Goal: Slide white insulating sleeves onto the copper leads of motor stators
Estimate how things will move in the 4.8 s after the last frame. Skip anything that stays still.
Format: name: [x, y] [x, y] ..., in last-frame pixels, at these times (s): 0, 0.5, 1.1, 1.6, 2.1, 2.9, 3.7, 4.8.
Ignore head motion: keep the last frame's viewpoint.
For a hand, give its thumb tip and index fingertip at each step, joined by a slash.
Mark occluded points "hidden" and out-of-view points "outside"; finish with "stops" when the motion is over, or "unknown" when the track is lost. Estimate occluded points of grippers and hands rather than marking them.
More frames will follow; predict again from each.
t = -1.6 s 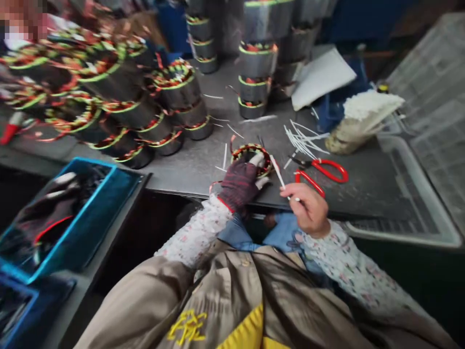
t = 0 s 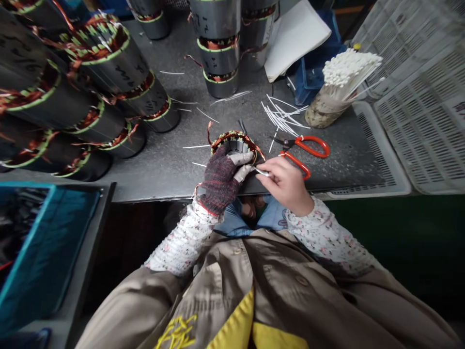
white insulating sleeve: [261, 172] [254, 168] [251, 169] [250, 170] [250, 170] [258, 166] [255, 167] [258, 161]
left hand: [249, 167]/[252, 156] [247, 166]/[252, 160] [248, 167]/[254, 160] [248, 168]/[256, 160] [247, 168]/[255, 161] [252, 169]/[254, 164] [250, 167]/[251, 161] [252, 167]/[244, 138]
right hand: [261, 171]/[258, 172] [259, 171]/[253, 176] [255, 169]/[257, 176] [255, 171]/[257, 177] [255, 171]/[257, 178] [271, 166]/[279, 184] [268, 145]/[266, 136] [261, 137]/[268, 158]

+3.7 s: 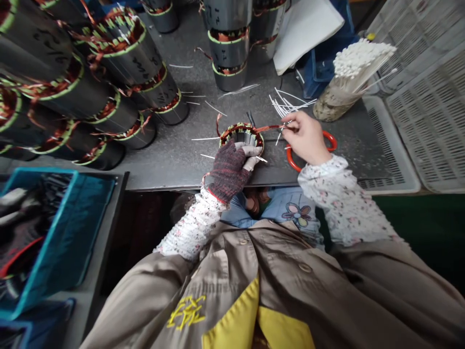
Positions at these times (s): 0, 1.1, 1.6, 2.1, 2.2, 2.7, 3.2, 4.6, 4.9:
white insulating sleeve: [262, 159] [265, 151] [256, 145] [261, 128] [262, 127] [254, 114] stops
white insulating sleeve: hidden hidden hidden hidden hidden [341, 90] [271, 165] [260, 161] [254, 159]
left hand: [256, 159]/[258, 154] [259, 159]/[251, 131] [238, 164]/[241, 150] [247, 154]/[246, 158] [244, 160]/[250, 161] [255, 164]/[251, 160] [254, 163]/[251, 154] [252, 157]/[252, 139] [253, 155]/[255, 151]
right hand: [274, 139]/[273, 130] [269, 128]/[274, 149] [244, 165]/[247, 161] [274, 143]/[278, 144] [329, 109]/[330, 115] [337, 115]/[331, 117] [293, 175]/[283, 170] [264, 161]/[263, 169] [256, 157]/[258, 166]

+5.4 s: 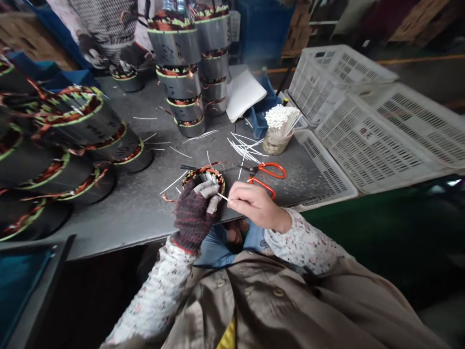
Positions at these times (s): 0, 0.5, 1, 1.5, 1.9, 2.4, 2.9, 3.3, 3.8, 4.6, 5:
white insulating sleeve: [209, 159] [212, 159] [215, 160] [210, 159] [199, 158] stops
white insulating sleeve: [224, 197] [196, 172] [207, 177] [202, 178] [197, 179] [198, 180] [199, 179] [195, 181] [199, 180] stops
white insulating sleeve: hidden hidden hidden hidden [294, 120] [232, 189] [235, 209] [223, 204] [222, 200] [222, 205] [228, 204]
left hand: [214, 198]/[217, 192] [224, 204]/[227, 198] [202, 204]/[211, 202] [216, 205]/[214, 203] [221, 202]/[217, 200] [221, 204]/[214, 184] [223, 205]/[214, 182] [217, 202]/[208, 179] [218, 201]/[220, 197] [219, 203]/[222, 197] [222, 202]/[217, 203]
right hand: [221, 204]/[228, 213] [206, 167]/[210, 180] [235, 185]/[232, 187] [280, 133]/[277, 131] [287, 124]/[288, 126] [247, 218]/[242, 222] [251, 227]/[248, 234] [229, 203]/[228, 210] [223, 199]/[229, 207] [225, 204]/[235, 215] [234, 192]/[246, 205]

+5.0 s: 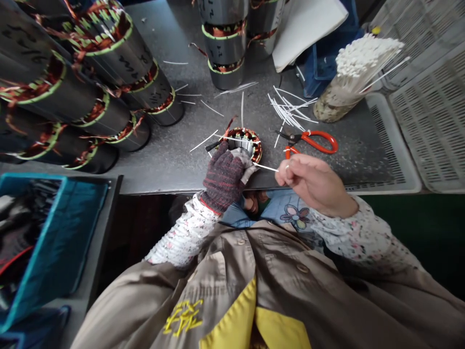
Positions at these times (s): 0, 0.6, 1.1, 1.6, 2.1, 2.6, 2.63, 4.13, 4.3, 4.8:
copper-wound motor stator: [242, 148] [243, 151] [238, 153] [237, 151] [246, 157] [201, 147] [189, 136] hidden hidden hidden
red-handled scissors: [302, 142] [305, 145] [276, 149] [291, 158] [299, 161] [295, 143] [294, 143] [302, 144] [300, 143] [305, 141]
white insulating sleeve: [242, 107] [244, 112] [245, 105] [247, 99] [247, 99] [247, 99] [247, 99] [247, 99] [247, 99] hidden
white insulating sleeve: [267, 168] [251, 144] [240, 148] [229, 106] hidden hidden hidden hidden hidden hidden
white sleeve offcuts: hidden hidden hidden hidden [223, 104] [223, 104] [223, 104] [223, 104] [223, 104] [280, 88]
left hand: [254, 166]/[248, 166] [258, 173]/[249, 159] [247, 177]/[237, 165] [251, 175]/[240, 160] [250, 180]/[243, 157] [180, 127]/[198, 125] [162, 117]/[187, 117] [173, 59]/[166, 54] [186, 89]/[178, 77] [296, 100]/[289, 98]
right hand: [279, 154]/[287, 173] [309, 156]/[302, 138] [270, 148]/[267, 131] [284, 158]/[279, 146] [285, 157]/[285, 140] [288, 151]/[286, 145] [288, 151]/[286, 145] [295, 151]/[301, 145] [295, 150]/[299, 145] [296, 147]/[296, 145]

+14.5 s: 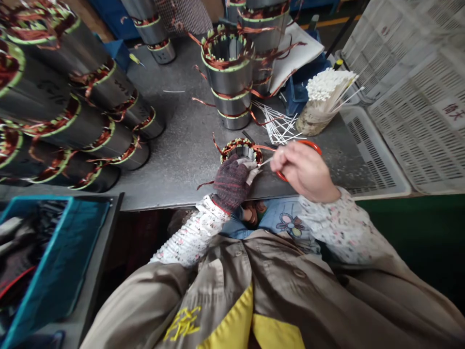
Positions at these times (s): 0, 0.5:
white insulating sleeve: [264, 163] [248, 144]
left hand: [257, 170]/[256, 167] [234, 175]/[235, 169]
right hand: [274, 145]/[279, 161] [244, 176]/[246, 173]

